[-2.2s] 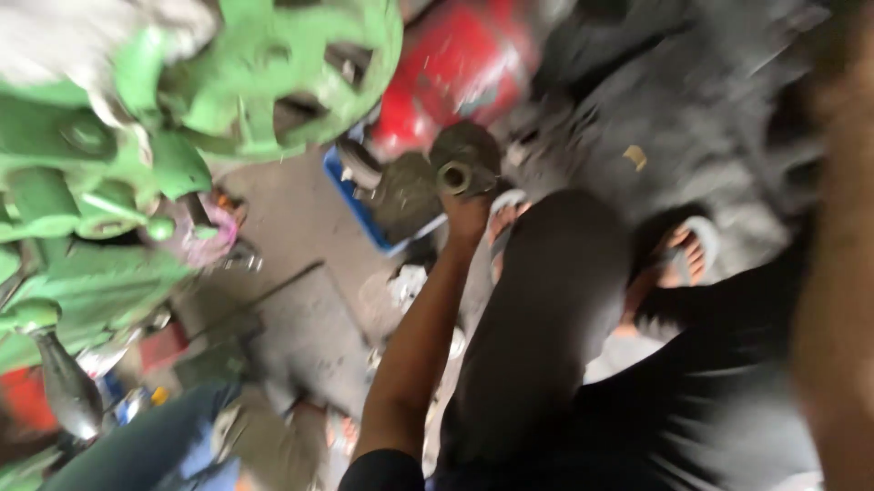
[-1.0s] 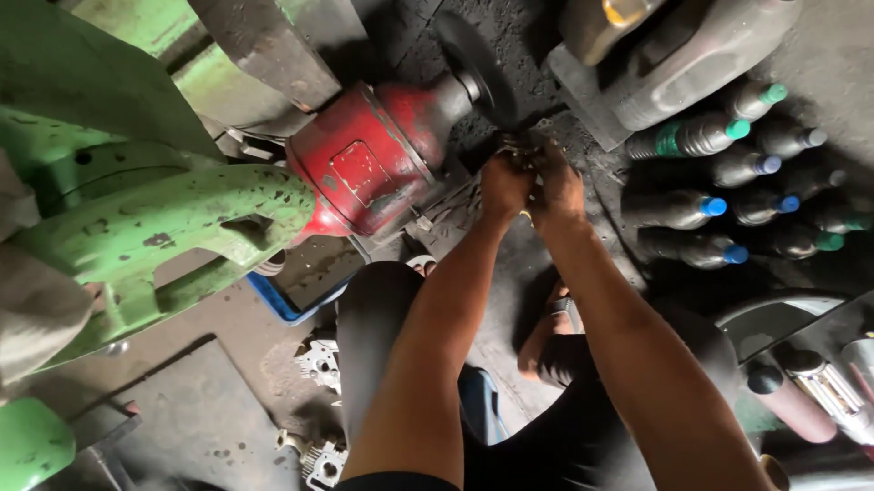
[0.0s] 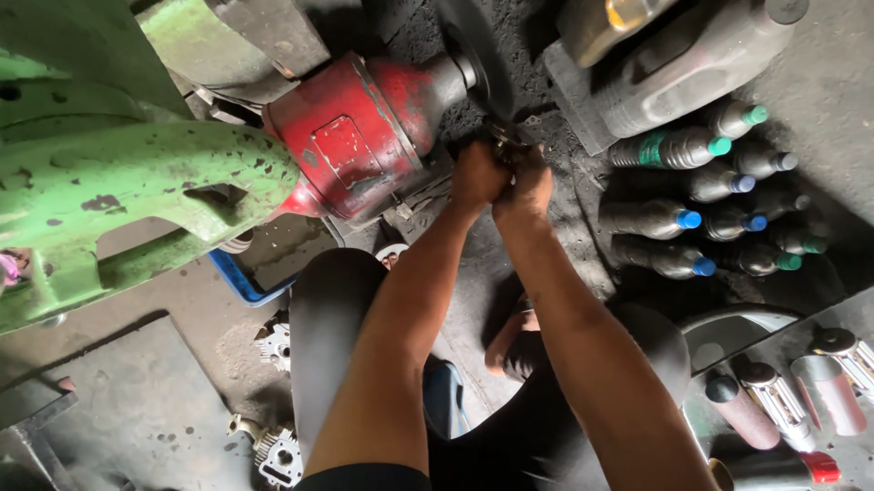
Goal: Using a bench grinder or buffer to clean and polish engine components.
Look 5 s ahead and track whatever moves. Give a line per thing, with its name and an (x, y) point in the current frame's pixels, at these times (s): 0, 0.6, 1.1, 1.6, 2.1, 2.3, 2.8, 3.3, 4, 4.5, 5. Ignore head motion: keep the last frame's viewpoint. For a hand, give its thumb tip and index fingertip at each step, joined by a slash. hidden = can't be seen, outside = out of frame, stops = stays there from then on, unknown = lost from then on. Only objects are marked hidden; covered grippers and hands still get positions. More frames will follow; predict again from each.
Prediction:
metal crankshaft half with round web: (508, 143) (516, 158) (507, 149) (503, 141) (530, 129) (543, 142) (516, 151) (529, 155) (515, 143) (511, 140) (529, 150)
left hand: (510, 160)/(505, 153) (522, 175)/(518, 156) (511, 157)/(499, 147) (510, 151)/(500, 144) (538, 144)/(536, 146) (549, 163)/(545, 158) (529, 170)/(524, 162) (529, 162)/(516, 161) (520, 155)/(515, 150) (521, 154)/(525, 140) (534, 167)/(530, 144)
right hand: (537, 143)/(517, 137) (569, 153)/(540, 143) (537, 145)/(526, 143) (536, 138)/(523, 130) (561, 140)/(555, 134) (573, 145)/(563, 145) (545, 150)/(530, 145) (555, 150)/(541, 147) (549, 156)/(538, 151) (538, 159)/(530, 149) (556, 174)/(547, 167)

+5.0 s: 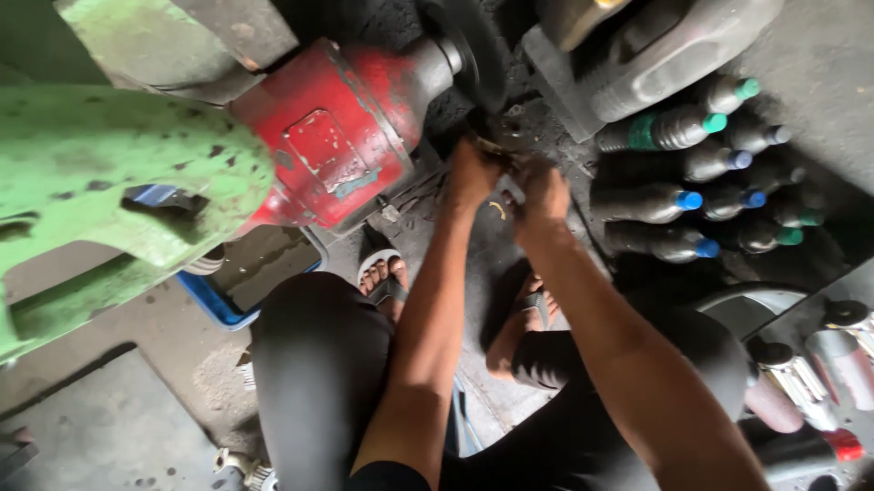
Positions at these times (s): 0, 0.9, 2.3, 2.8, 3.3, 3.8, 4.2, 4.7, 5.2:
metal crankshaft half with round web: (503, 140) (491, 150) (504, 120) (494, 121) (484, 132) (493, 131) (473, 135) (484, 136) (500, 121)
left hand: (509, 158)/(503, 134) (511, 160)/(504, 141) (521, 137)/(526, 124) (510, 134)/(515, 128) (506, 144)/(507, 129) (515, 140)/(518, 135) (499, 142)/(494, 129) (504, 149)/(500, 140) (518, 132)/(517, 130)
right hand: (533, 165)/(523, 159) (524, 139)/(515, 139) (506, 139)/(509, 115) (503, 148)/(501, 122) (503, 151)/(496, 127) (513, 143)/(506, 124) (498, 154)/(485, 135) (515, 146)/(502, 137) (522, 144)/(509, 116)

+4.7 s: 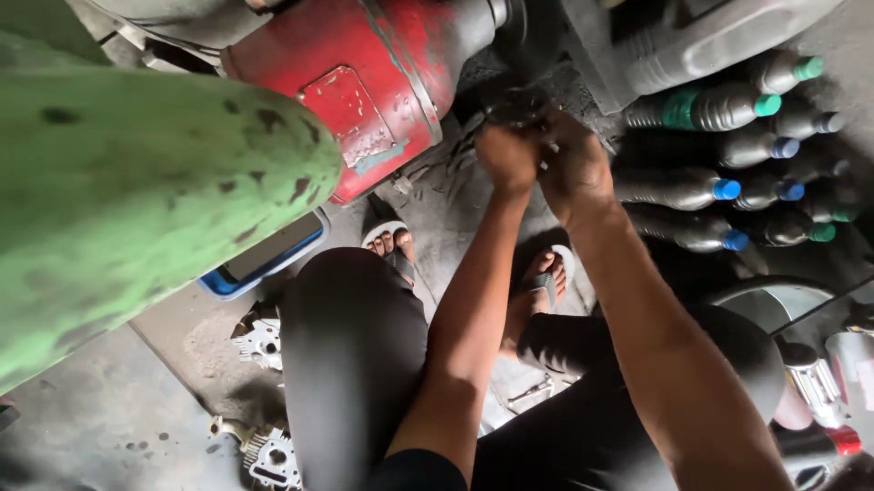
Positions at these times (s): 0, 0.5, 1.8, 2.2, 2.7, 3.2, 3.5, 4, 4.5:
metal crankshaft half with round web: (518, 109) (539, 93) (541, 136) (544, 131) (560, 135) (562, 131) (552, 134) stops
left hand: (537, 126)/(534, 114) (555, 106)/(552, 103) (528, 158)/(526, 155) (533, 152)/(529, 160) (542, 156)/(539, 160) (552, 160)/(544, 155) (551, 168)/(540, 158) (542, 164)/(536, 158) (545, 160)/(537, 157)
right hand: (556, 126)/(541, 113) (569, 127)/(555, 91) (554, 168)/(561, 160) (552, 162)/(568, 162) (567, 126)/(593, 134) (568, 160)/(583, 161) (572, 147)/(586, 137) (563, 156)/(585, 154) (573, 166)/(585, 155)

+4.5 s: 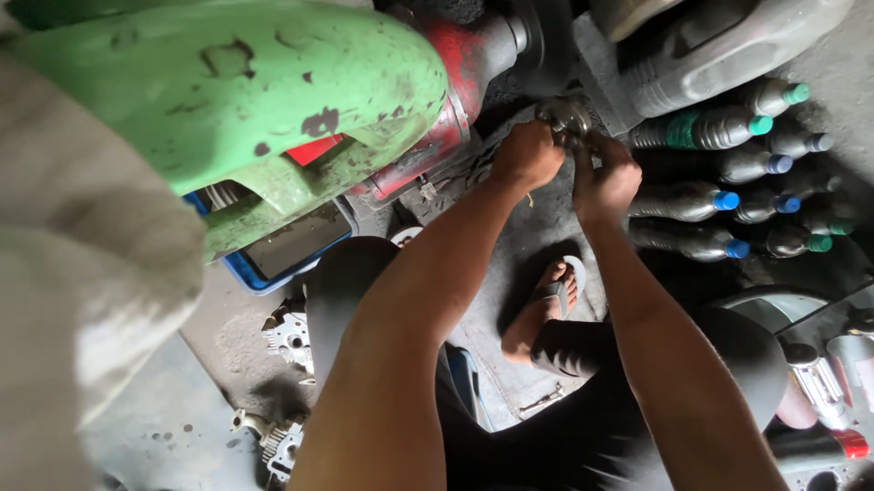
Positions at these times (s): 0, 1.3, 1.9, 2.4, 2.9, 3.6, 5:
right hand: (580, 142)/(590, 133) (573, 140)/(581, 141) (567, 116)/(575, 110) (580, 139)/(586, 129) (575, 115)/(586, 112) (584, 132)/(591, 123) (575, 104)/(586, 102)

